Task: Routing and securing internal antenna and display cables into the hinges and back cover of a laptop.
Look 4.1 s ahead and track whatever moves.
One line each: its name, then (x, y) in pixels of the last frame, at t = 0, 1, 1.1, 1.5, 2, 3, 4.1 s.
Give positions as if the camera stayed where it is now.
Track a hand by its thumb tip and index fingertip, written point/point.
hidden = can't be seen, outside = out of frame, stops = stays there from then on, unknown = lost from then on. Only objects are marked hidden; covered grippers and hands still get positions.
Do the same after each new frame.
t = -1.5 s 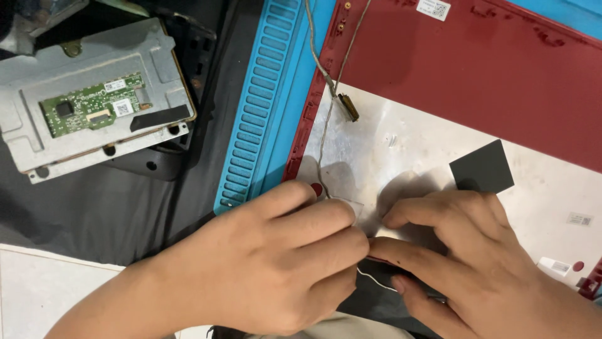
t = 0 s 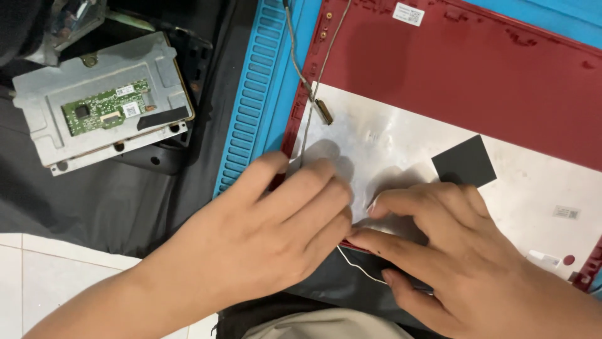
grey braided display cable: (315, 89) (319, 90) (320, 88) (311, 88) (312, 88) (306, 77) (312, 69)
left hand: (322, 228)/(328, 204) (319, 240)/(334, 220) (318, 241)/(333, 223) (311, 244)/(327, 227) (314, 243)/(330, 226) (311, 243)/(319, 224) (295, 244)/(294, 220)
right hand: (393, 276)/(359, 235) (390, 277)/(356, 240) (390, 276)/(356, 239) (385, 275)/(352, 237) (379, 269)/(350, 231) (389, 268)/(356, 236) (356, 284)/(325, 230)

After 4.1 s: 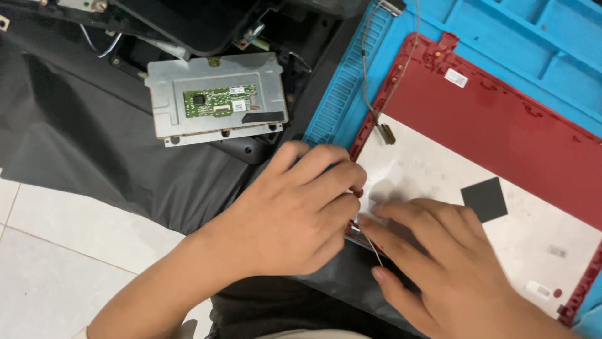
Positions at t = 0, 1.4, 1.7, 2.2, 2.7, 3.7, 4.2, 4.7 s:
grey braided display cable: (388, 95) (388, 80) (392, 84) (381, 77) (376, 78) (385, 92) stops
left hand: (342, 227)/(347, 207) (326, 216)/(334, 196) (324, 214)/(347, 189) (336, 192)/(360, 175) (324, 209)/(332, 199) (318, 227)/(329, 213) stops
right hand: (379, 275)/(364, 223) (370, 250)/(357, 211) (366, 266)/(351, 217) (373, 271)/(350, 218) (371, 264)/(349, 211) (365, 259)/(344, 215) (366, 257)/(352, 223) (365, 254)/(352, 210)

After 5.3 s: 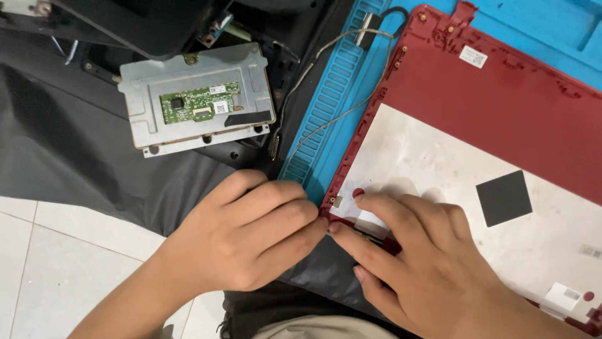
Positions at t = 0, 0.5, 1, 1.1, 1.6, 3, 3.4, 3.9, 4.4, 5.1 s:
grey braided display cable: (375, 89) (392, 89) (394, 89) (395, 88) (409, 85) (444, 82) (441, 78) (442, 75) (433, 75) (428, 67)
left hand: (305, 239)/(320, 219) (310, 229)/(321, 212) (312, 223)/(325, 204) (311, 225)/(325, 204) (307, 229)/(319, 209) (316, 237)/(340, 199) (331, 193)/(330, 175) (323, 200)/(315, 194) (320, 234)/(319, 218) (327, 269)/(323, 221)
right hand: (362, 273)/(337, 228) (363, 273)/(334, 232) (355, 270)/(333, 226) (354, 271)/(331, 227) (352, 270)/(331, 222) (354, 270)/(336, 220) (352, 272)/(337, 224) (352, 271)/(336, 221) (380, 271)/(365, 221) (355, 207)/(346, 190)

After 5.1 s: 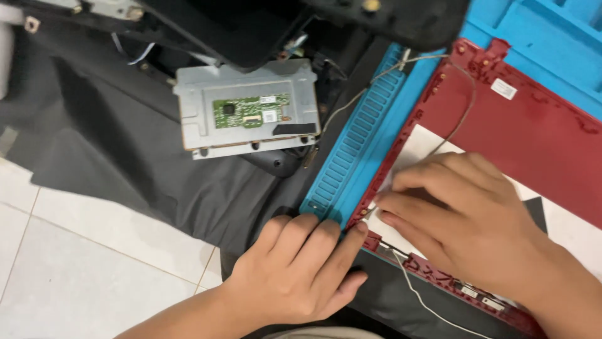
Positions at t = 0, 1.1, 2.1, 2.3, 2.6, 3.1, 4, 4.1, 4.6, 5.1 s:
grey braided display cable: (471, 99) (461, 103) (461, 105) (460, 109) (461, 112) (466, 116) (473, 110) (474, 109) (467, 109) (478, 107)
left hand: (358, 274)/(358, 228) (361, 270)/(358, 227) (357, 265)/(356, 219) (358, 265)/(357, 218) (360, 266)/(358, 211) (361, 267)/(367, 216) (362, 275)/(370, 223) (362, 272)/(366, 221) (363, 262)/(357, 211) (363, 263)/(360, 213)
right hand: (388, 217)/(383, 201) (382, 222)/(371, 198) (395, 227)/(376, 206) (402, 226)/(382, 204) (405, 224)/(383, 204) (409, 203)/(398, 191) (384, 189)/(405, 181) (384, 186)/(406, 180) (387, 197)/(397, 197) (381, 193)/(395, 193)

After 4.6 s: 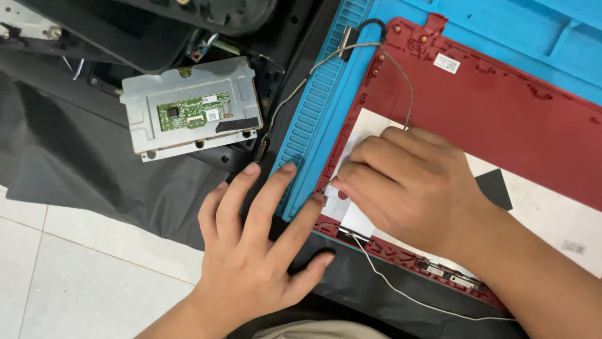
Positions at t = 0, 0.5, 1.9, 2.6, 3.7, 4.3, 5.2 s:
grey braided display cable: (408, 82) (416, 79) (418, 76) (407, 73) (404, 71) (385, 53) (395, 49)
left hand: (328, 250)/(316, 199) (327, 251)/(318, 201) (344, 247)/(328, 186) (345, 238)/(335, 168) (356, 201)/(342, 155) (349, 210)/(336, 147) (348, 204)/(336, 127)
right hand: (345, 182)/(353, 181) (335, 178)/(348, 176) (347, 166)/(357, 154) (346, 147)/(364, 135) (362, 136)/(374, 129) (351, 124)/(351, 114) (369, 120)/(371, 112)

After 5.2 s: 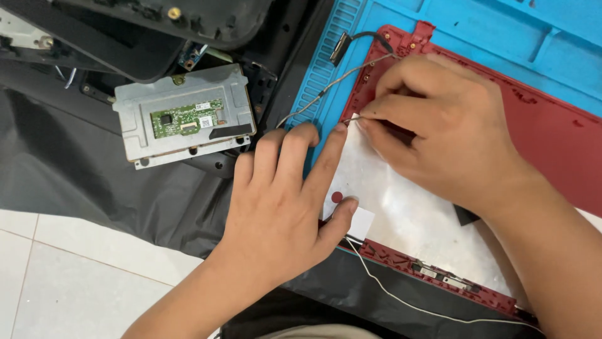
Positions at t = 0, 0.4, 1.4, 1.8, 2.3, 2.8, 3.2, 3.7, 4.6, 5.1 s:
grey braided display cable: (389, 56) (402, 53) (405, 52) (408, 52) (395, 46) (396, 51) (389, 60) (400, 53) (396, 35) (406, 47)
left hand: (351, 202)/(338, 127) (358, 197)/(340, 136) (349, 191)/(344, 133) (349, 187)/(342, 130) (351, 189)/(348, 127) (351, 190)/(352, 130) (356, 194)/(351, 131) (354, 196)/(351, 129) (370, 199)/(349, 123) (375, 183)/(349, 134)
right hand: (368, 122)/(370, 114) (367, 117)/(379, 103) (374, 112)/(392, 104) (365, 121)/(389, 104) (358, 112)/(383, 103) (359, 114)/(388, 112) (357, 124)/(376, 116) (357, 121)/(376, 111) (374, 100)/(381, 93) (371, 102)/(391, 92)

